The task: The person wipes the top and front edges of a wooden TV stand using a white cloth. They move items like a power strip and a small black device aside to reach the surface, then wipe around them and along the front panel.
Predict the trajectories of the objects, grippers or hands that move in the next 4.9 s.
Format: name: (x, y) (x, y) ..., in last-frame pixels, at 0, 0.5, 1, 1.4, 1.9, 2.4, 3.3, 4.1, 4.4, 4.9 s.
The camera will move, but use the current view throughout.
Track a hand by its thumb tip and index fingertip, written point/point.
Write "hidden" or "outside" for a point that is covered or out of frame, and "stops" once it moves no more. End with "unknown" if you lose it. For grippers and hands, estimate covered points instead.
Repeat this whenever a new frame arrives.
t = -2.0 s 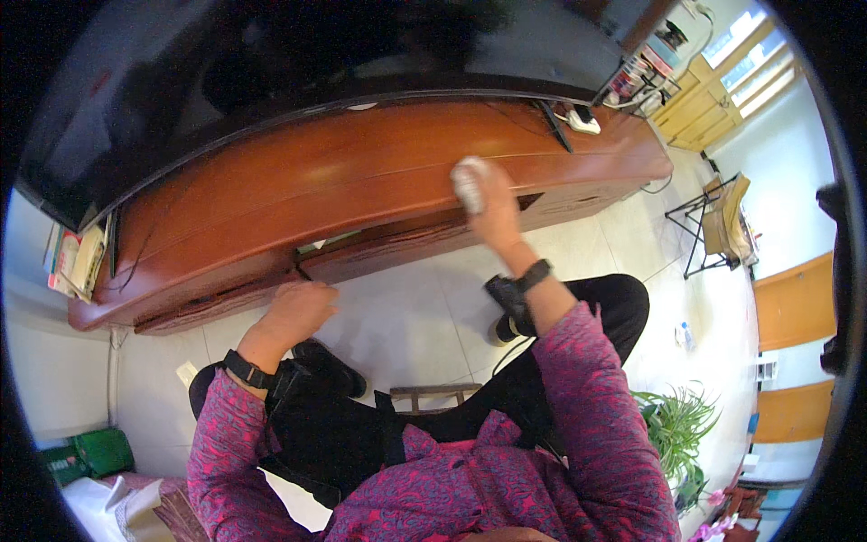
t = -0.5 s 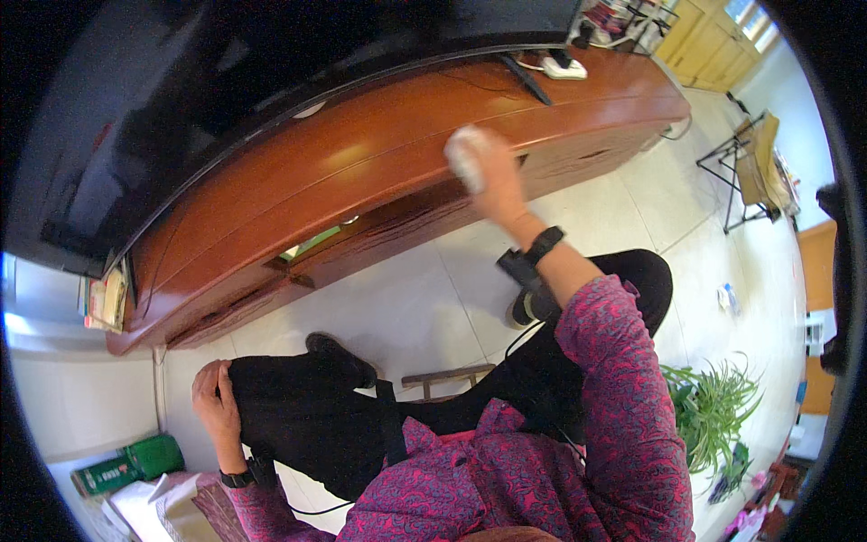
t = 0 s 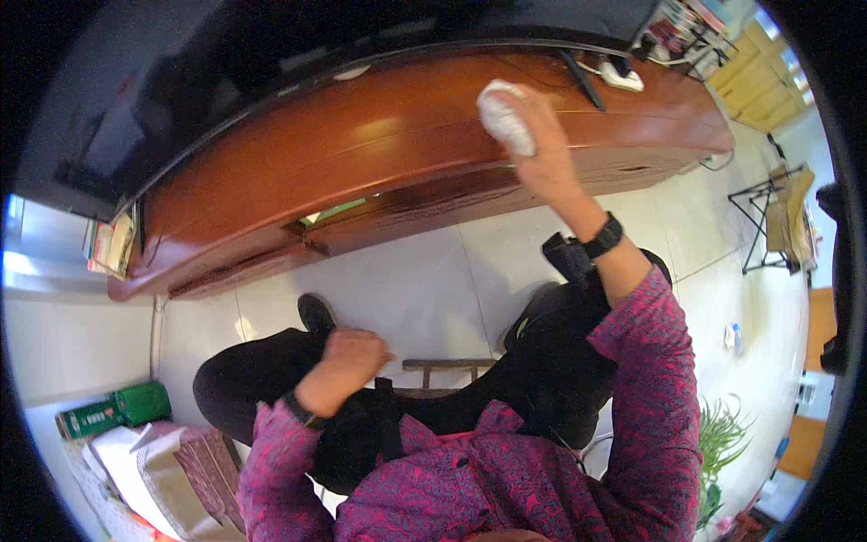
white cloth: (505, 118) (574, 153) (598, 225) (543, 187) (440, 123) (462, 80) (372, 164) (591, 156) (374, 218) (557, 196)
small wooden stool: (450, 374) (443, 376) (422, 377) stops
left hand: (385, 366)/(372, 359) (405, 412)/(412, 414) (389, 392)/(376, 381) (329, 338)/(329, 306) (323, 328)/(323, 302) (317, 344)/(319, 310) (307, 324)/(306, 301) (211, 318)/(205, 297) (195, 329)/(198, 320) (187, 345)/(193, 337)
right hand: (505, 135)/(495, 96) (562, 177)/(575, 128) (581, 241)/(604, 191) (538, 202)/(539, 157) (443, 134)/(426, 108) (455, 94)/(452, 65) (403, 164)/(399, 140) (576, 150)/(599, 146) (381, 225)/(395, 196) (545, 189)/(555, 187)

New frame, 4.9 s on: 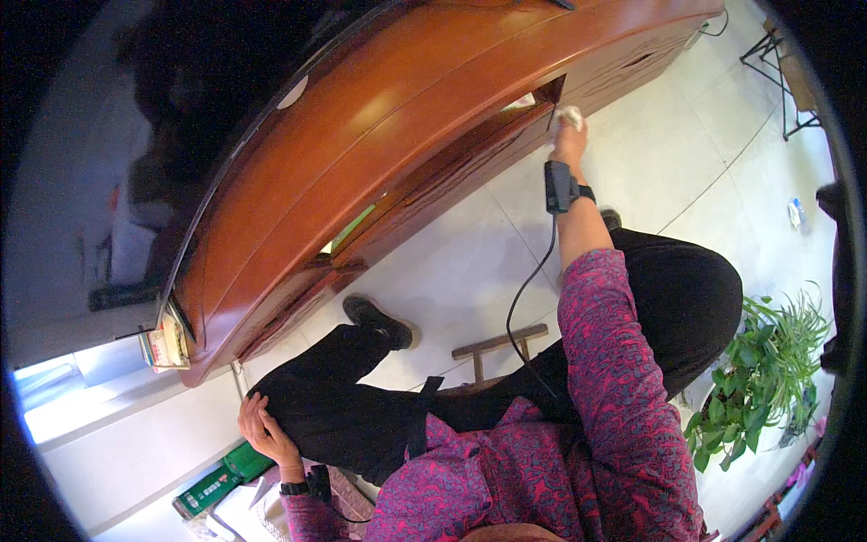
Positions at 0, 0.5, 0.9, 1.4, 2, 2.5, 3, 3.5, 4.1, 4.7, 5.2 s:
white cloth: (570, 119) (485, 171) (522, 152) (560, 136) (483, 186) (387, 249) (451, 175) (362, 251) (464, 188) (477, 199) (416, 263)
left hand: (260, 410)/(264, 400) (260, 410)/(265, 402) (258, 410)/(262, 402) (258, 415)/(263, 408) (266, 431)/(272, 422) (267, 427)/(273, 419) (270, 429)/(276, 420) (271, 427)/(278, 419) (272, 428)/(278, 420) (273, 432)/(281, 426) (272, 435)/(281, 430)
right hand: (554, 117)/(565, 110) (480, 170)/(491, 160) (511, 151)/(522, 143) (554, 130)/(561, 128) (487, 173)/(483, 177) (382, 245)/(383, 234) (443, 192)/(448, 161) (377, 263)/(355, 245) (450, 193)/(455, 184) (473, 194)/(468, 195) (420, 250)/(415, 251)

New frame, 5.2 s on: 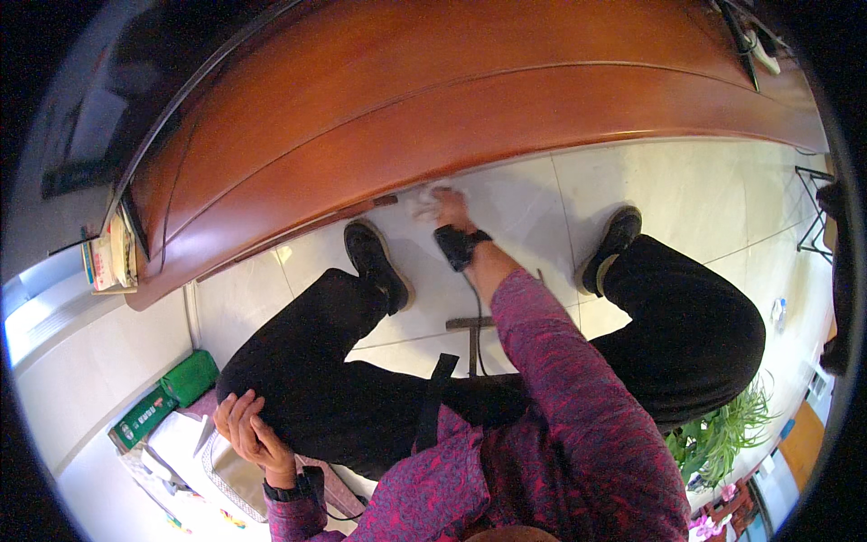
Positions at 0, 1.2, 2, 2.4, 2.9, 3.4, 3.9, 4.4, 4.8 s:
white cloth: (428, 202) outside outside outside (328, 26) (272, 172) (360, 137) (514, 24) (303, 211)
left hand: (253, 415)/(260, 403) (265, 390)/(268, 384) (384, 339)/(374, 334) (412, 365)/(411, 360) (413, 364)/(411, 357) (406, 364)/(408, 359) (392, 357)/(394, 355) (388, 364)/(391, 359) (377, 345)/(381, 339)
right hand: (438, 190)/(430, 189) (461, 17)/outside (481, 14)/outside (368, 11)/outside (328, 45)/(291, 32) (283, 198)/(252, 194) (372, 157)/(319, 142) (504, 39)/(469, 0) (328, 232)/(280, 232)

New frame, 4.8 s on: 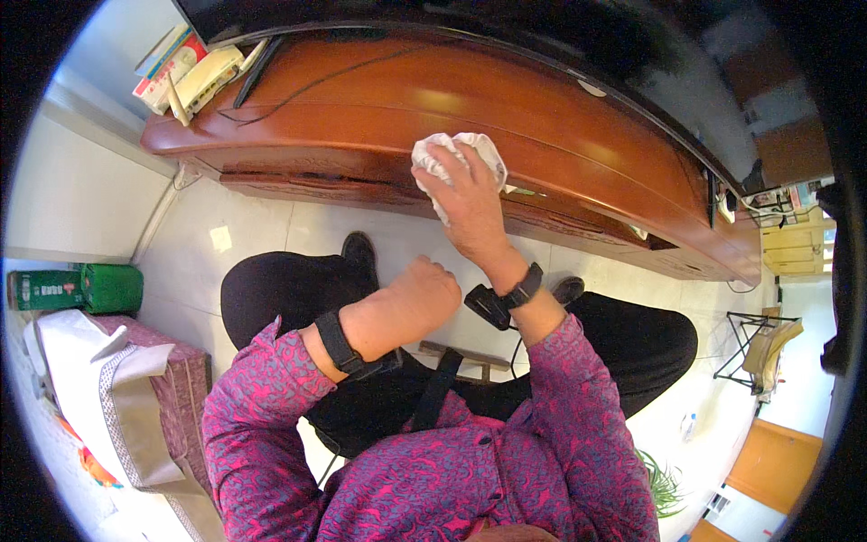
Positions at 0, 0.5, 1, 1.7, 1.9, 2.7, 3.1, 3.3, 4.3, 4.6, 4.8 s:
white cloth: (458, 167) (512, 185) (475, 211) (515, 211) (478, 181) (318, 100) (256, 110) (286, 110) (329, 59) (372, 71) (426, 94)
left hand: (433, 304)/(436, 301) (473, 225)/(462, 147) (484, 221)/(479, 170) (513, 239)/(539, 175) (472, 197)/(494, 154) (320, 110)/(323, 91) (259, 117)/(264, 98) (288, 119)/(291, 100) (326, 64)/(330, 56) (362, 81)/(374, 60) (411, 105)/(443, 85)
right hand: (456, 193)/(431, 168) (507, 196)/(504, 143) (522, 205)/(494, 169) (528, 196)/(494, 188) (539, 211)/(508, 172) (540, 233)/(509, 210) (545, 238)/(514, 222) (541, 246)/(511, 232) (550, 253)/(520, 234) stops

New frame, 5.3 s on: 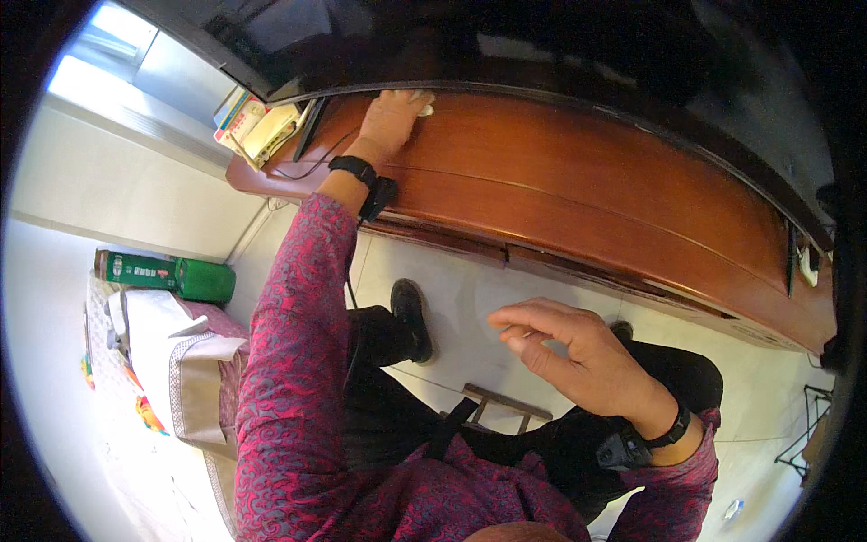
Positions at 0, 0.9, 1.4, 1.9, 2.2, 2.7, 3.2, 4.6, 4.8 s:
white cloth: (420, 106) (352, 135) (371, 112) (361, 114) (382, 113) (394, 139) (499, 207) (266, 193) (288, 188)
left hand: (408, 110)/(430, 93) (341, 141)/(361, 121) (365, 115)/(371, 106) (350, 125)/(370, 100) (373, 119)/(388, 103) (380, 150)/(403, 130) (485, 221)/(507, 204) (258, 194)/(258, 173) (286, 197)/(290, 176)
right hand: (516, 350)/(498, 322) (512, 355)/(493, 333) (509, 347)/(491, 325) (512, 353)/(492, 329) (505, 357)/(490, 330) (498, 358)/(483, 331) (496, 347)/(484, 325) (497, 357)/(487, 334) (496, 348)/(486, 327)

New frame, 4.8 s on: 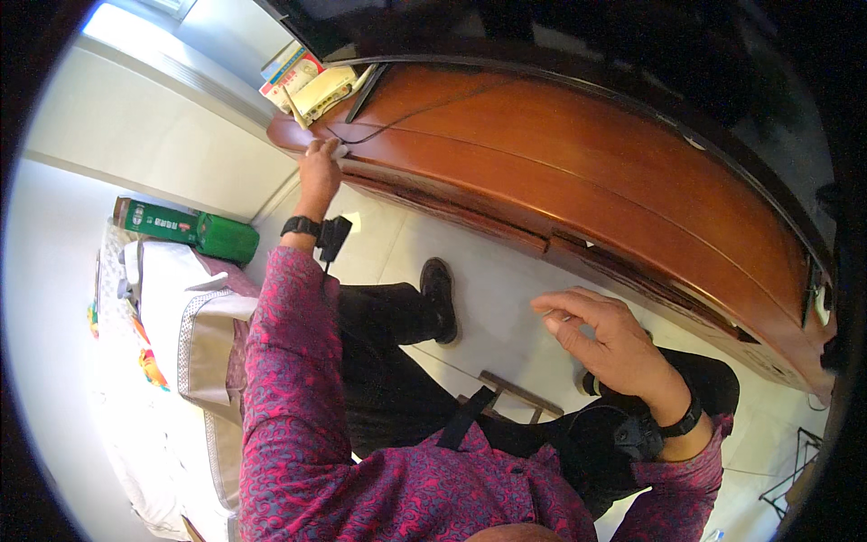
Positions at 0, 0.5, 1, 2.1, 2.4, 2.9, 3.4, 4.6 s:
white cloth: (333, 150) (512, 194) (437, 149) (571, 203) (334, 192) (460, 210) (329, 171) (525, 229)
left hand: (330, 160)/(337, 139) (512, 212)/(528, 185) (439, 153)/(450, 139) (581, 231)/(594, 212) (343, 192)/(332, 174) (455, 207)/(431, 184) (326, 161)/(314, 157) (514, 239)/(511, 200)
right hand: (550, 328)/(540, 307) (545, 309)/(535, 289) (552, 327)/(539, 304) (652, 210)/(609, 220) (636, 233)/(597, 240) (597, 222)/(566, 235) (609, 234)/(581, 244) (653, 221)/(610, 233)

